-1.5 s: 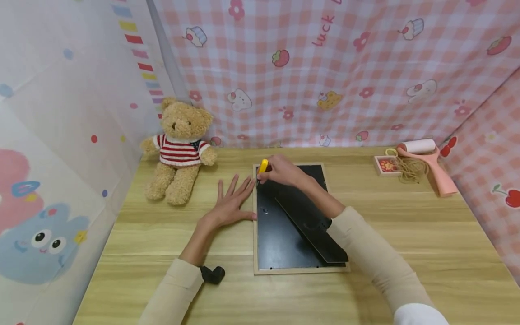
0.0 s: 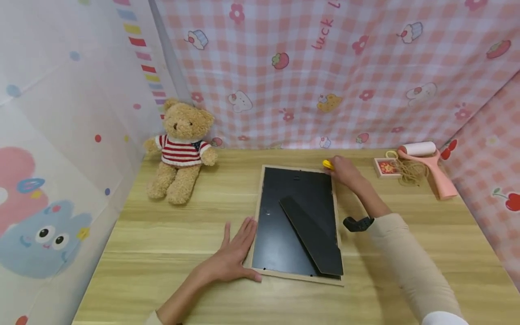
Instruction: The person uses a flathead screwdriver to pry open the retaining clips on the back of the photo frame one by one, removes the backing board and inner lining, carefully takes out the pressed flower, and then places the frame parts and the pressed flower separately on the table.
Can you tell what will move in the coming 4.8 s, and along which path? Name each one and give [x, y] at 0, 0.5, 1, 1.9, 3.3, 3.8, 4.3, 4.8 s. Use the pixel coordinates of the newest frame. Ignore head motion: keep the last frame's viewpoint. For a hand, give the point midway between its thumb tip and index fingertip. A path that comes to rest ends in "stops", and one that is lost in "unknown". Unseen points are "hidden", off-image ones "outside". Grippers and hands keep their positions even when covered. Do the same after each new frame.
yellow-handled screwdriver: [329, 165] [349, 181] [362, 200] [370, 224] [271, 220] [267, 218] [269, 216] [256, 216]
left hand: [258, 244] [240, 218] [233, 211] [247, 197] [247, 217] stops
right hand: [323, 171] [343, 186] [354, 206] [354, 226] [265, 217] [260, 217] [260, 216] [249, 217]

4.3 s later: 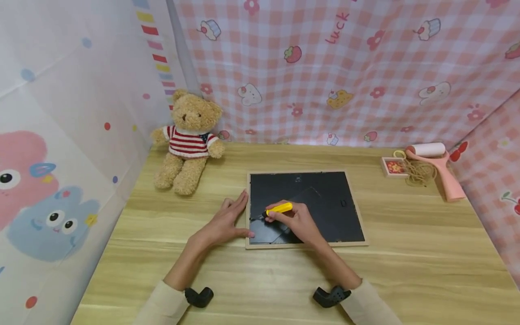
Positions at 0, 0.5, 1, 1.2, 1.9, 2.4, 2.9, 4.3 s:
yellow-handled screwdriver: [274, 210] [262, 210] [272, 211] [267, 212] [254, 205] [279, 186] [276, 180] [268, 175]
right hand: [265, 210] [255, 210] [262, 209] [258, 211] [250, 209] [269, 187] [269, 177] [262, 176]

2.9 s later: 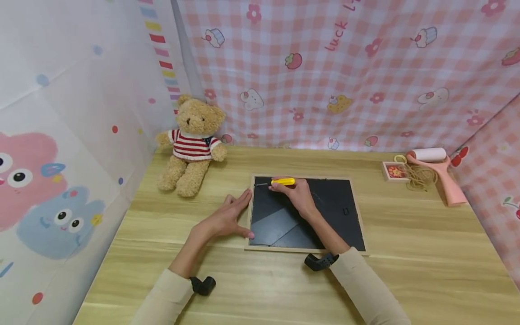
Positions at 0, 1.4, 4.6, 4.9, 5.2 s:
yellow-handled screwdriver: [277, 182] [269, 177] [473, 262] stops
left hand: [252, 210] [253, 211] [256, 199] [262, 175] [260, 179]
right hand: [271, 180] [263, 179] [371, 248] [308, 255] [309, 254]

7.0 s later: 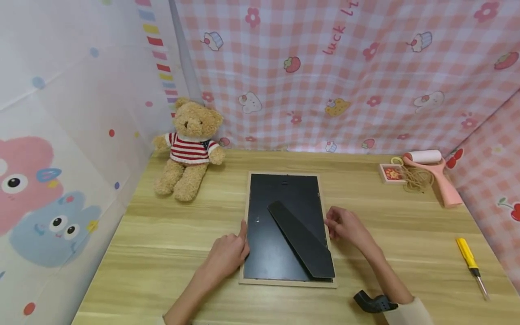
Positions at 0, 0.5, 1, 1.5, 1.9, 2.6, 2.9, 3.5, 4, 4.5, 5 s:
black backing board with stand: [286, 226] [285, 225] [285, 225] [284, 224] [284, 222] [283, 222] [284, 219] [310, 217] [350, 229] [381, 239] [404, 249]
left hand: [245, 226] [243, 226] [245, 219] [244, 221] [245, 222] [246, 224] [245, 217] [268, 207] [304, 217] [333, 234] [357, 248]
right hand: [321, 220] [311, 219] [295, 222] [295, 221] [295, 221] [317, 213] [317, 212] [344, 213] [381, 225] [411, 235] [436, 242]

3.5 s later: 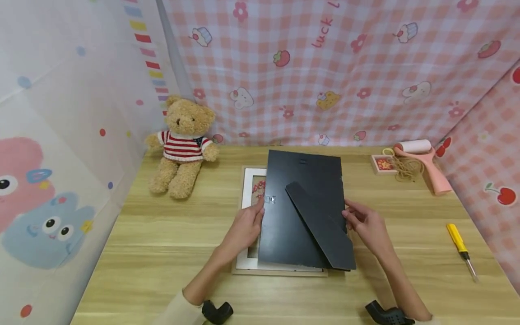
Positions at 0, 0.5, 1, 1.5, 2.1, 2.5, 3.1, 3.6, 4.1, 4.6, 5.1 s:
black backing board with stand: [305, 209] [344, 219] [375, 228] [396, 237] [400, 236] stops
left hand: [264, 202] [299, 210] [328, 225] [352, 238] [358, 242] [358, 247] [353, 239] [272, 207] [244, 202] stops
right hand: [338, 205] [374, 214] [403, 223] [427, 228] [431, 224] [430, 224] [431, 215] [333, 210] [296, 209] stops

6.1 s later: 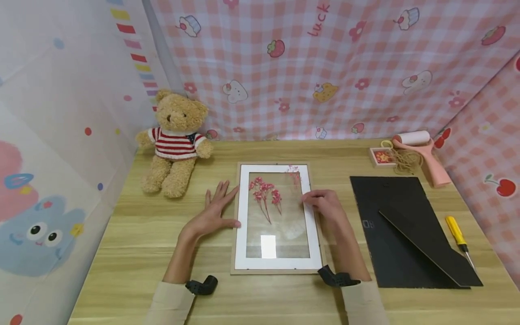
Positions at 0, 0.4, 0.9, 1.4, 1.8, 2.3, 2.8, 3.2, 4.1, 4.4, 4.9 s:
pale pink pressed flower sprig: [295, 176] [309, 173] [340, 152] [352, 145] [351, 149] stops
right hand: [300, 197] [313, 186] [339, 166] [352, 160] [350, 159] [352, 158] [325, 166] [291, 191] [280, 209] stops

